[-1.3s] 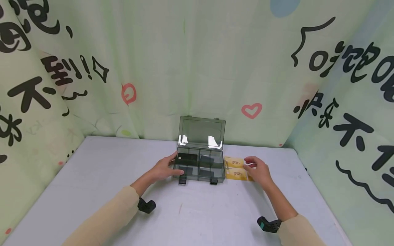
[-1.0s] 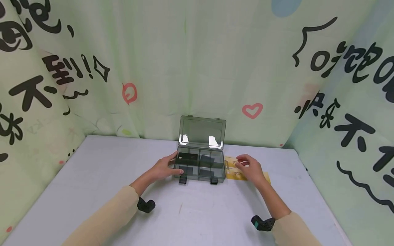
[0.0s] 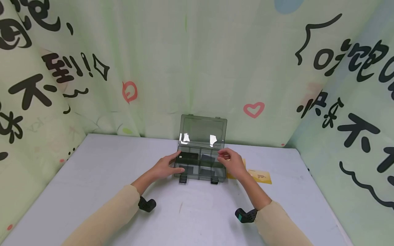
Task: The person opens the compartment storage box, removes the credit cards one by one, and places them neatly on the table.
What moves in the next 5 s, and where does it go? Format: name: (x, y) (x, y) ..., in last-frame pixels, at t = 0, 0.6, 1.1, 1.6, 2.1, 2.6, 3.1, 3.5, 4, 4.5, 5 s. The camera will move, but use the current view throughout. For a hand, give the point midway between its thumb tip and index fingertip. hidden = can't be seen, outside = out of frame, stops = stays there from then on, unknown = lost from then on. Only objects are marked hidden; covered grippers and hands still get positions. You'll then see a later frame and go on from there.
black credit card: (188, 158) (188, 158) (188, 158) (188, 158) (188, 158) (188, 157) (188, 157) (190, 154) (189, 155) (191, 151) (198, 146)
right hand: (223, 155) (215, 153) (209, 153) (205, 153) (202, 154) (200, 153) (199, 154) (201, 152) (202, 154) (203, 149) (212, 145)

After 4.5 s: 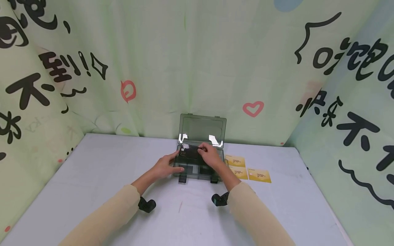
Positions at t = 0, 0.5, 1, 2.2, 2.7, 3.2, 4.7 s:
black credit card: (191, 150) (198, 146) (209, 146) (227, 152) (235, 153) (244, 155) (257, 162)
right hand: (203, 149) (211, 144) (221, 146) (240, 151) (247, 151) (256, 152) (268, 159)

